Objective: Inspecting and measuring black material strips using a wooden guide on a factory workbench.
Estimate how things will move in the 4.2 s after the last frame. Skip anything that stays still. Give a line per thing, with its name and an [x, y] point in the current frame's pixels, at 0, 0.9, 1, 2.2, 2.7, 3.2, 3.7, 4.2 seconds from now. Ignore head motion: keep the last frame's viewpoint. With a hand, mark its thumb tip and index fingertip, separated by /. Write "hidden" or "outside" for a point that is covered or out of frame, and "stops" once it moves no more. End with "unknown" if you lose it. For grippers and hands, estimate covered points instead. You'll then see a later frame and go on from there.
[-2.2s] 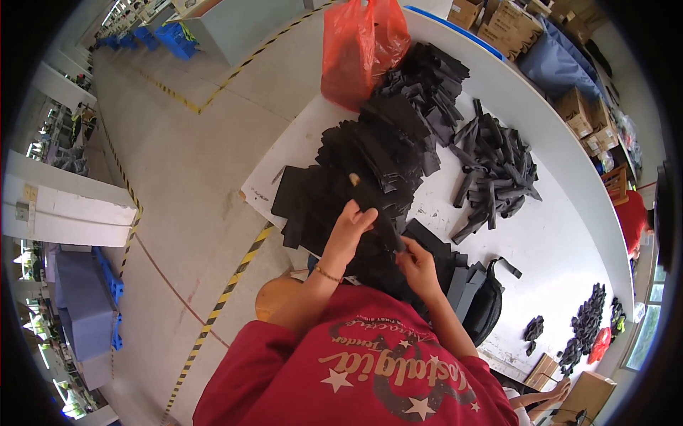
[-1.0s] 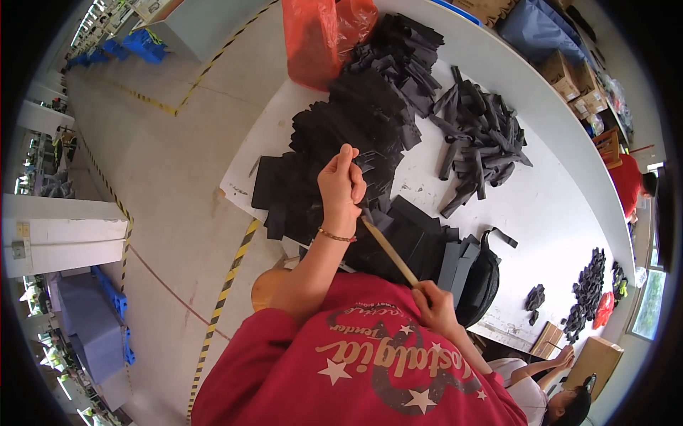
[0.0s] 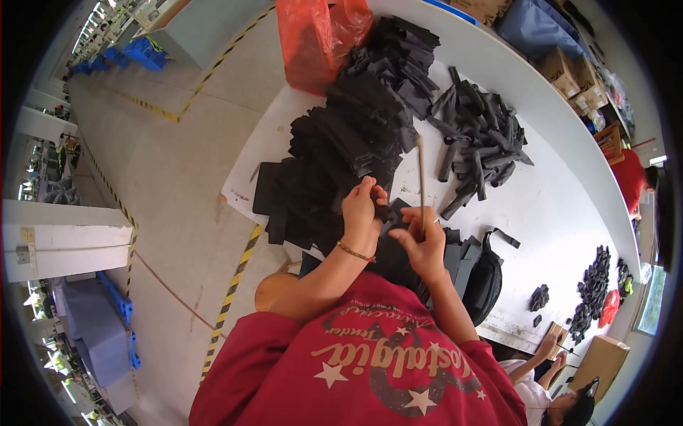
flat wooden stick: [422, 183] [447, 143] [483, 134] [433, 255] [425, 237] [416, 218] [409, 255] [411, 255]
black fabric strip: [387, 214] [418, 203] [421, 204] [446, 155] stops
black fabric strip: hidden hidden hidden [380, 236] [429, 248] [411, 220] [403, 219] [400, 203]
left hand: [370, 175]/[375, 183] [418, 212]/[413, 225] [405, 224]/[401, 241] [382, 241]/[382, 241] [430, 241]/[431, 235] [410, 212]/[418, 215] [409, 183]/[407, 192] [408, 188]/[416, 203]
right hand: [399, 226]/[405, 218] [429, 198]/[429, 198] [443, 180]/[442, 186] [468, 268]/[465, 260] [434, 257]/[433, 245] [420, 257]/[426, 245] [415, 284]/[414, 275] [417, 286]/[414, 278]

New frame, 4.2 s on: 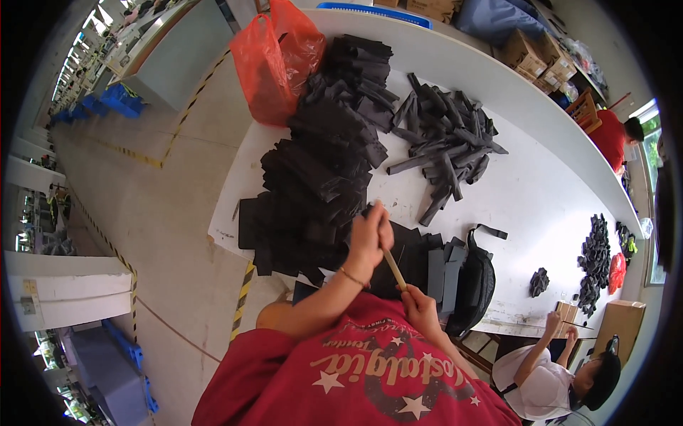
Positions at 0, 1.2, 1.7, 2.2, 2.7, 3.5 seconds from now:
flat wooden stick: [393, 266] [475, 126] [433, 221] [437, 245] [403, 223] [391, 255]
black fabric strip: [374, 218] hidden [384, 166] stops
left hand: [376, 203]/[386, 216] [388, 244]/[388, 244] [383, 235]/[379, 234] [387, 223]/[388, 221] [406, 218]/[393, 198] [388, 189]/[388, 196]
right hand: [404, 295]/[400, 288] [465, 156]/[465, 156] [460, 244]/[458, 238] [469, 265]/[467, 257] [422, 260]/[419, 243] [399, 282]/[396, 277]

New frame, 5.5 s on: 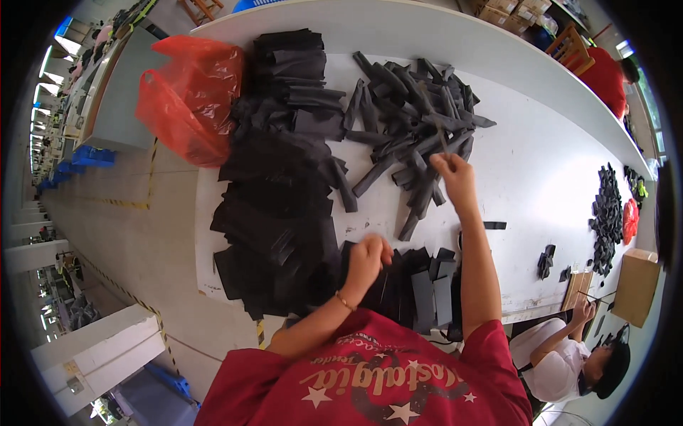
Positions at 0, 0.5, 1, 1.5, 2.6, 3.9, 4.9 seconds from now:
flat wooden stick: [437, 125] [395, 116] [492, 68] [368, 202] hidden [370, 320] [507, 121]
black fabric strip: hidden [402, 152] [439, 123] hidden hidden hidden hidden
black fabric strip: hidden hidden hidden hidden [316, 260] [325, 280] [425, 177]
left hand: [380, 239]/[386, 252] [403, 160]/[400, 146] [413, 243]/[409, 252] [306, 248]/[305, 243] [305, 260]/[300, 253] [272, 216]/[289, 215] [362, 312]/[359, 322]
right hand: [434, 158]/[437, 159] [412, 148]/[414, 150] [474, 98]/[468, 106] [402, 229]/[400, 227] [336, 266]/[334, 251] [393, 343]/[398, 341] [452, 159]/[448, 155]

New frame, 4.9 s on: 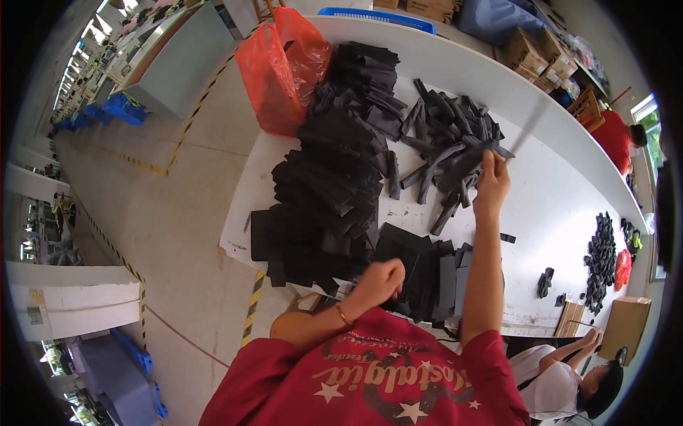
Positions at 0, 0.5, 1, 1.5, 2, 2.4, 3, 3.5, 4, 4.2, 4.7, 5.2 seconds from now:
flat wooden stick: [525, 131] [413, 200] [387, 211] [377, 190] [378, 200] [384, 261] [474, 204] [502, 152] [428, 180] [421, 203] [393, 210] [372, 200]
black fabric strip: hidden hidden [349, 177] [379, 199] [379, 216] [372, 209] [408, 227] [433, 213] hidden hidden hidden hidden
black fabric strip: hidden hidden hidden hidden hidden hidden hidden hidden hidden hidden [357, 183] [375, 206]
left hand: [406, 269]/[399, 281] [324, 184]/[329, 176] [338, 173]/[339, 169] [370, 164]/[355, 148] [374, 196]/[381, 200] [371, 184]/[376, 198] [376, 188]/[387, 195] [412, 245]/[411, 263] [337, 187]/[340, 185] [337, 183]/[341, 181] [354, 178]/[356, 175] [384, 193]/[388, 189]
right hand: [488, 151]/[483, 153] [427, 229]/[426, 233] [411, 235]/[415, 230] [398, 228]/[396, 212] [383, 245]/[385, 239] [391, 292]/[388, 294] [424, 226]/[421, 228] [463, 172]/[453, 179] [442, 209]/[435, 209] [439, 234]/[436, 231] [420, 234]/[420, 226] [396, 239]/[394, 220]

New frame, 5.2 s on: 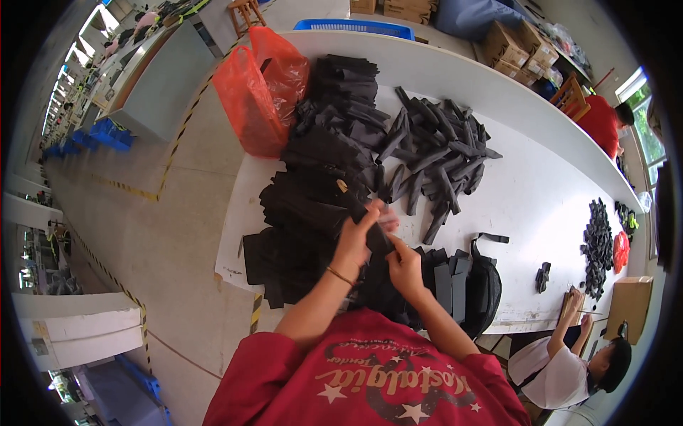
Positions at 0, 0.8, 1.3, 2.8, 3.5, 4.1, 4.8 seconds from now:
flat wooden stick: [366, 217] [382, 289] [436, 203] [379, 237] [407, 227] [410, 234] [388, 244]
black fabric strip: [369, 224] [359, 239] [402, 233] hidden hidden hidden hidden
black fabric strip: hidden hidden hidden hidden hidden [354, 205] [364, 234]
left hand: [377, 211]/[381, 205] [337, 183]/[347, 187] [377, 198]/[382, 198] [329, 200]/[329, 196] [349, 200]/[345, 197] [347, 198]/[346, 196] [366, 223]/[363, 216]
right hand: [392, 253]/[389, 235] [399, 320]/[403, 319] [408, 239]/[409, 247] [407, 257]/[410, 251] [430, 257]/[433, 252] [436, 262]/[439, 255] [399, 255]/[399, 241]

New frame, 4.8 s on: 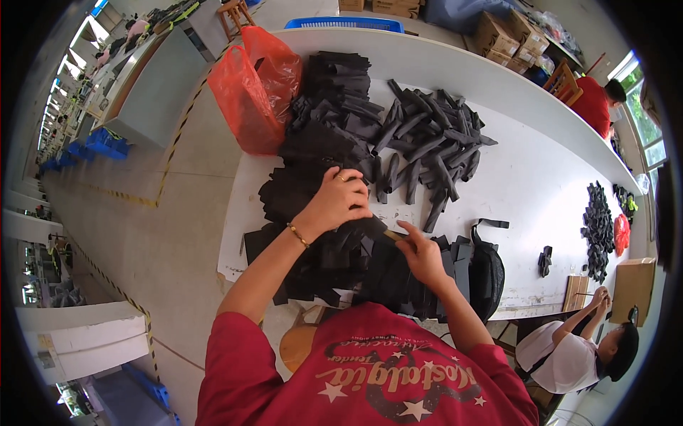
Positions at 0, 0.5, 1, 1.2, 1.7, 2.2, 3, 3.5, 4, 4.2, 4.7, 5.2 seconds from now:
flat wooden stick: [390, 233] [361, 211] [376, 260] [388, 274] [386, 276] [408, 274] [442, 184] [415, 173] [411, 192] [432, 187] [438, 158] [445, 144]
black fabric strip: [365, 223] [363, 218] [363, 228] [366, 231] [366, 227] [385, 234] [431, 223] [427, 225] [423, 227] [423, 227] [423, 224] [430, 211]
left hand: [366, 212]/[363, 205] [360, 210]/[368, 204] [356, 199]/[363, 202] [363, 201]/[371, 206] [357, 203]/[370, 218] [335, 210]/[360, 219] [379, 234]/[384, 236] [389, 217]/[387, 218] [428, 216]/[423, 224] [423, 223]/[426, 217] [407, 252]/[406, 265] [426, 233]/[426, 235]
right hand: [401, 243]/[400, 229] [381, 249]/[385, 235] [384, 280]/[380, 281] [402, 298]/[398, 300] [399, 301]/[397, 303] [425, 311]/[421, 315] [434, 210]/[434, 211] [423, 197]/[425, 199] [421, 225]/[422, 227] [422, 219]/[423, 223] [437, 197]/[440, 198] [446, 188]/[447, 191]

